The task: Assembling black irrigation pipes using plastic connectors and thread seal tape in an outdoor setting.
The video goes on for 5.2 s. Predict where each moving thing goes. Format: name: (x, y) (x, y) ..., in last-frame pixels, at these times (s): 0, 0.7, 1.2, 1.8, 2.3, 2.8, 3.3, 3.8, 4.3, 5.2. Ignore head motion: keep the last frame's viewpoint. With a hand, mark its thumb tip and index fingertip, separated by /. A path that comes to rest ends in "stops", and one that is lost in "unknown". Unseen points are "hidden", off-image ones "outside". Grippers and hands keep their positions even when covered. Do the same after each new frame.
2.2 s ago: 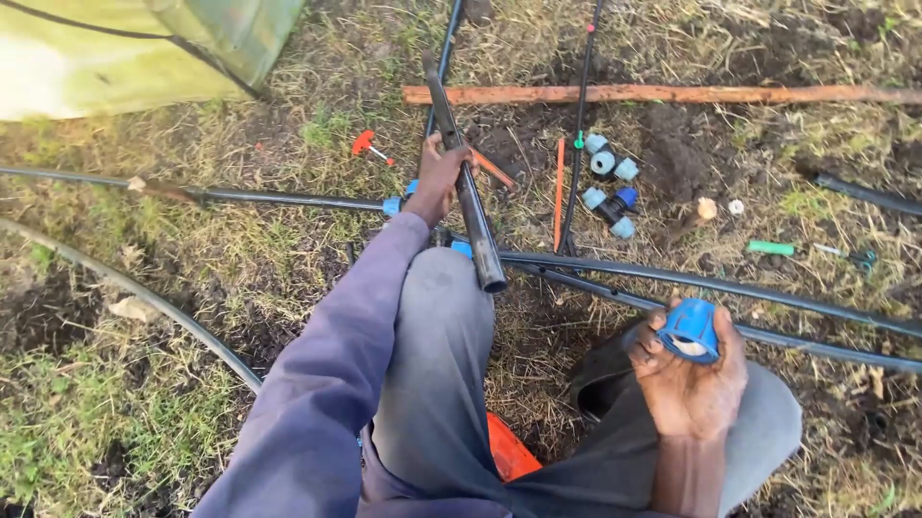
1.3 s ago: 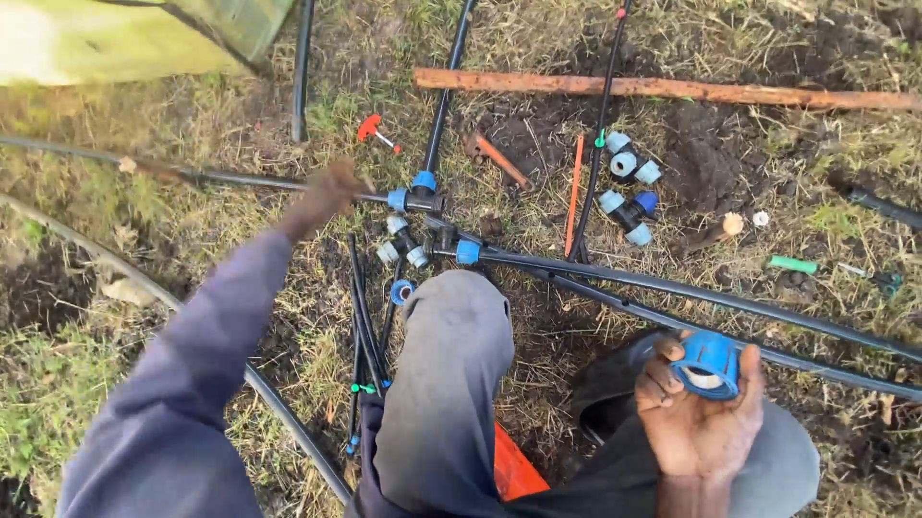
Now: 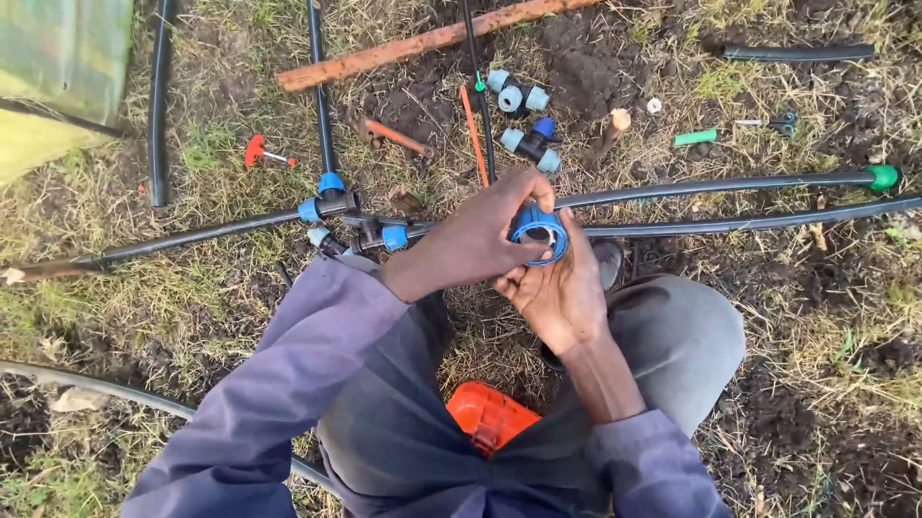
blue compression nut with white insert: (537, 237) (510, 239) (466, 255) (457, 276) (452, 286) stops
long thick black pipe with blue stripe: (663, 190) (663, 190) (663, 190) (663, 190) (575, 175) (579, 180) (622, 173) (658, 186) (658, 228) (657, 80)
black threaded tee connector: (364, 230) (364, 230) (364, 230) (364, 230) (364, 230) (364, 230) (337, 213) (339, 169) (352, 142) (358, 206)
blue compression nut: (395, 237) (395, 237) (395, 237) (395, 237) (389, 229) (383, 218) (375, 207) (385, 168) (405, 157) (420, 191)
left hand: (548, 249)/(548, 208) (510, 236)/(528, 209) (451, 253)/(469, 208) (424, 225)/(430, 204) (422, 223)/(429, 206) (426, 221)/(432, 205) (361, 171)/(337, 147) (344, 140)/(337, 143) (341, 145)/(330, 120) (394, 214)/(345, 145)
right hand: (567, 214)/(520, 225) (548, 216)/(500, 230) (478, 241)/(466, 248) (441, 285)/(450, 286) (489, 206)/(494, 208) (485, 200)/(502, 210) (505, 165)/(521, 179) (533, 132)/(546, 150) (399, 234)/(392, 137) (413, 238)/(388, 201)

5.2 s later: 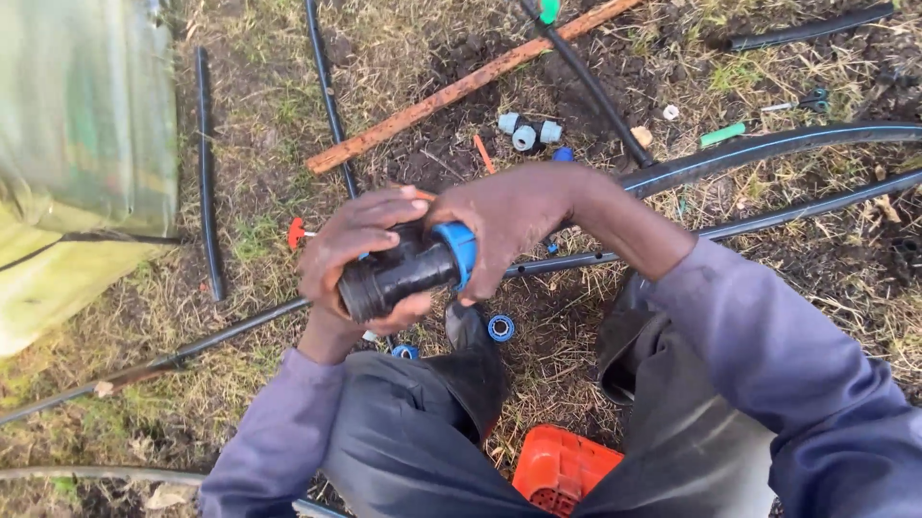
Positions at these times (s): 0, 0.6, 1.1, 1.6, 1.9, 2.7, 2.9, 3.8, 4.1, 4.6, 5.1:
long thick black pipe with blue stripe: hidden hidden (911, 200) (872, 235) (776, 206) outside (873, 240) (900, 213) (856, 218) (901, 198) (846, 209)
black threaded tee connector: (399, 272) (397, 268) (404, 271) (398, 250) (391, 226) (389, 233) (405, 240) (389, 229) (384, 234) (405, 251) (388, 230)
blue compression nut: (458, 252) (458, 254) (453, 261) (447, 247) (434, 222) (441, 213) (441, 218) (438, 227) (439, 221) (436, 223) (433, 232)
left hand: (447, 297)/(391, 244) (407, 261)/(400, 240) (404, 269)/(393, 244) (378, 225)/(381, 223) (379, 190)/(374, 204) (432, 280)/(307, 193) (432, 290)/(415, 224) (374, 277)/(387, 203) (384, 238)/(375, 226) (412, 327)/(380, 195) (407, 242)/(383, 154)
right hand: (466, 314)/(433, 275) (462, 293)/(414, 225) (467, 277)/(418, 209) (454, 250)/(417, 205) (447, 216)/(416, 183) (438, 214)/(424, 192) (437, 221)/(425, 199) (444, 222)/(418, 200) (446, 216)/(418, 196) (450, 218)/(413, 196) (441, 233)/(406, 199)

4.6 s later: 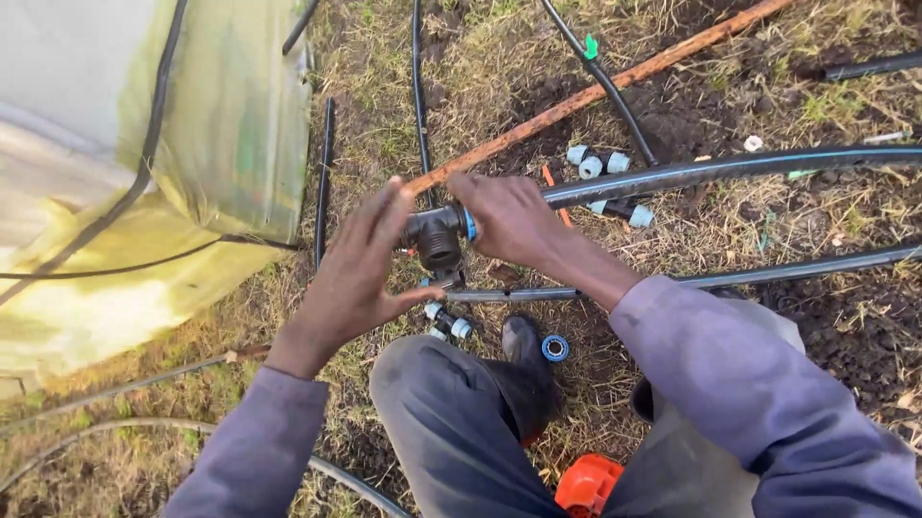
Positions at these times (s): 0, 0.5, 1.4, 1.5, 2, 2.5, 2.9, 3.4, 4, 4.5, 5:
long thick black pipe with blue stripe: (706, 170) (695, 179) (673, 180) (682, 179) (668, 185) (670, 184) (647, 190) (660, 189) (642, 196) (655, 187) (656, 193)
black threaded tee connector: (435, 233) (426, 218) (432, 238) (431, 244) (439, 246) (424, 239) (435, 235) (425, 250) (420, 234) (444, 237) (415, 258)
blue compression nut: (470, 222) (470, 230) (471, 228) (471, 230) (473, 232) (470, 239) (469, 234) (469, 238) (470, 240) (470, 237) (465, 243)
left hand: (442, 298)/(418, 190) (439, 229)/(430, 166) (418, 235)/(446, 216) (421, 233)/(449, 218) (441, 296)/(452, 226) (414, 193)/(411, 173) (424, 255)/(432, 214) (417, 213)/(414, 234) (433, 236)/(428, 200) (455, 281)/(447, 214) (408, 248)/(435, 246)
right hand: (487, 222)/(457, 202) (482, 236)/(453, 205) (477, 227)/(461, 202) (475, 227)/(463, 208) (472, 225)/(468, 215) (487, 234)/(467, 219) (476, 230)/(451, 200) (490, 232)/(463, 214) (479, 236)/(462, 220) stops

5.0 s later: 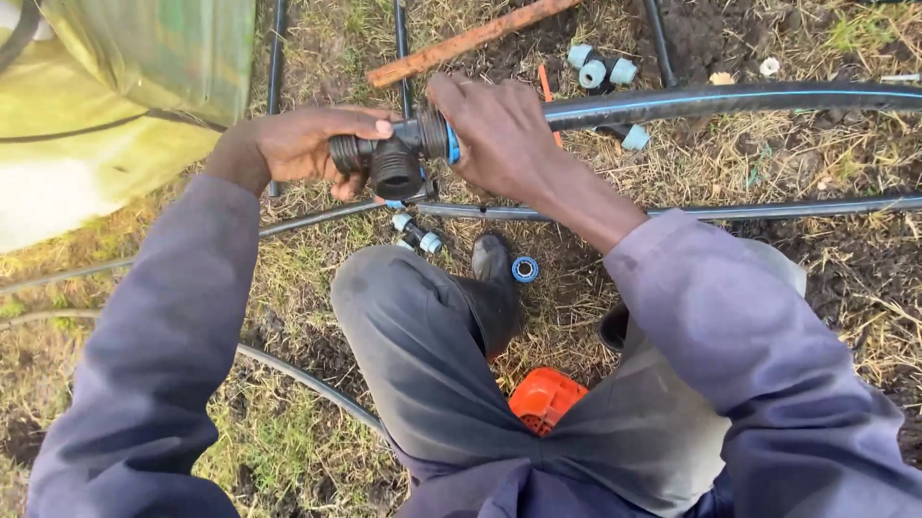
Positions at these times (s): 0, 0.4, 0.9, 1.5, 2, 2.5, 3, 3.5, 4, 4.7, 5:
long thick black pipe with blue stripe: (691, 99) (703, 97) (678, 94) (660, 95) (643, 106) (647, 107) (706, 119) (699, 114) (695, 112) (716, 102) (720, 92)
black threaded tee connector: (392, 152) (403, 147) (347, 154) (419, 182) hidden hidden hidden hidden hidden hidden hidden
blue compression nut: (452, 141) (454, 142) (457, 131) (457, 136) (451, 143) (466, 132) (487, 147) (518, 139) (527, 130) (541, 114) (516, 113)
black rubber sealing ring: hidden hidden (445, 127) (445, 132) (439, 143) (445, 137) hidden hidden hidden hidden (471, 121)
left hand: (384, 137)/(416, 141) (402, 148)/(410, 127) (317, 181)/(314, 139) (404, 202)/(400, 184) (422, 214)/(434, 206) (471, 174)/(461, 96) (496, 182)/(501, 129) (510, 161)/(512, 114) (526, 142)/(529, 115) (528, 153)/(563, 81) (487, 141)/(482, 103)
right hand: (481, 134)/(452, 112) (467, 146)/(451, 118) (478, 144)/(454, 113) (475, 152)/(450, 115) (462, 180)/(446, 126) (482, 173)/(476, 115) (578, 154)/(580, 149) (583, 145)/(579, 144) (591, 145)/(591, 139) (603, 122)/(595, 128) (594, 122)/(593, 125)

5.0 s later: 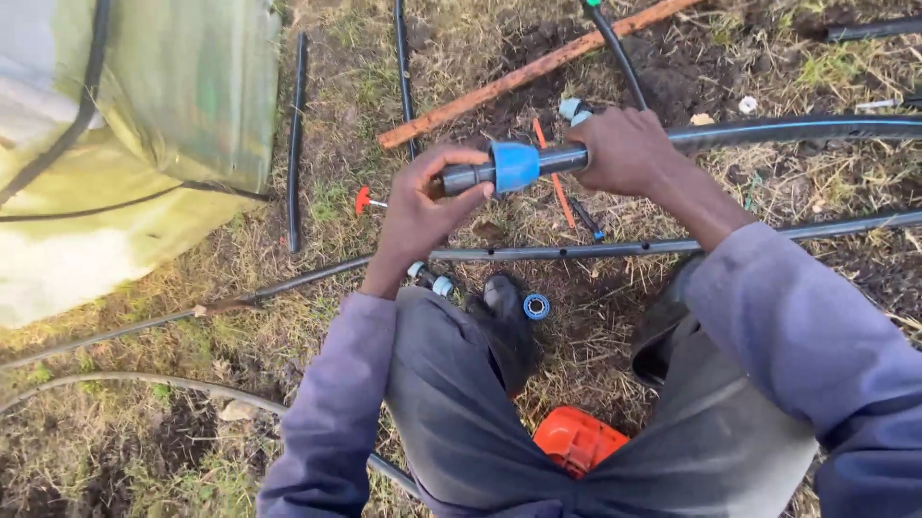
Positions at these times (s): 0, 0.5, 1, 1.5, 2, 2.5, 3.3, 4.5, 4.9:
long thick black pipe with blue stripe: (691, 137) (666, 133) (663, 140) (663, 142) (669, 139) (670, 138) (665, 140) (671, 127) (704, 121)
blue compression nut: (514, 165) (494, 172) (491, 174) (501, 173) (494, 169) (493, 176) (478, 175) (497, 149) (499, 146)
black rubber sealing ring: (474, 177) (450, 182) (443, 187) (453, 182) (438, 177) (446, 187) (421, 188) hidden hidden
left hand: (490, 193)/(483, 161) (449, 148)/(447, 169) (449, 131)/(445, 173) (460, 195)/(457, 167) (442, 191)/(448, 172) (423, 141)/(447, 179) (408, 133)/(421, 168) (432, 173)/(447, 185) (523, 190)/(513, 155)
right hand: (585, 169)/(585, 171) (577, 174)/(569, 170) (572, 177)/(565, 175) (578, 177)/(574, 177) (575, 174)/(572, 174) (575, 173)/(569, 182) (568, 178)/(555, 178) (579, 155)/(567, 159) (585, 146)/(577, 155)

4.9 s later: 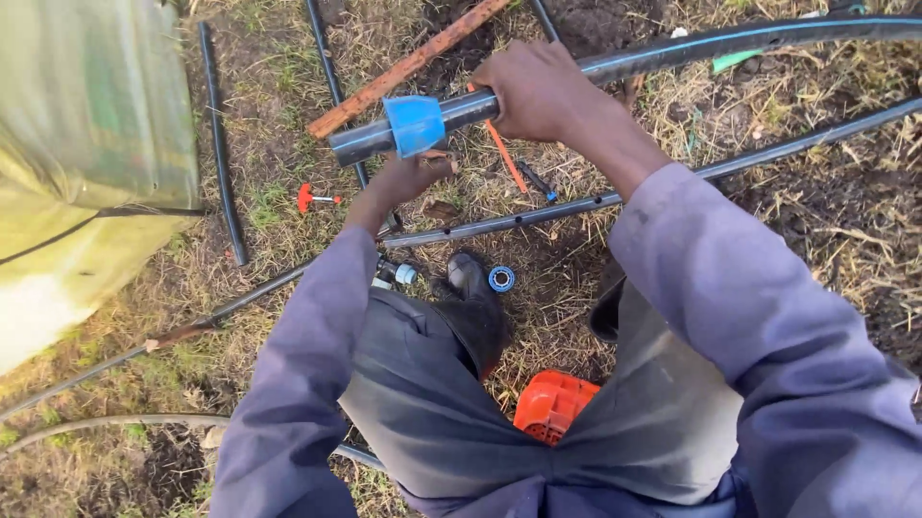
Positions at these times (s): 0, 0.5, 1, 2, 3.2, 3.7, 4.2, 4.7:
long thick black pipe with blue stripe: (627, 63) (629, 64) (609, 78) (664, 56) (654, 39) (655, 40) (673, 83) (701, 59)
blue compression nut: (415, 125) (414, 128) (409, 145) (319, 227) (420, 231) (492, 160) stops
thin black pipe with green valve: (546, 19) (546, 19) (546, 19) (546, 19) (546, 19) (546, 19) (546, 19) outside
left hand: (458, 166)/(443, 129) (400, 164)/(389, 111) (433, 188)/(405, 124) (329, 232)/(316, 225) (417, 214)/(418, 220) (435, 147)/(444, 145) (395, 158)/(406, 146) (345, 156)/(353, 144)
right hand: (509, 109)/(502, 122) (509, 115)/(496, 126) (510, 124)/(505, 137) (531, 106)/(540, 98) (565, 93)/(565, 83) (556, 100)/(548, 99) (580, 46)/(611, 8) (539, 62)/(556, 86)

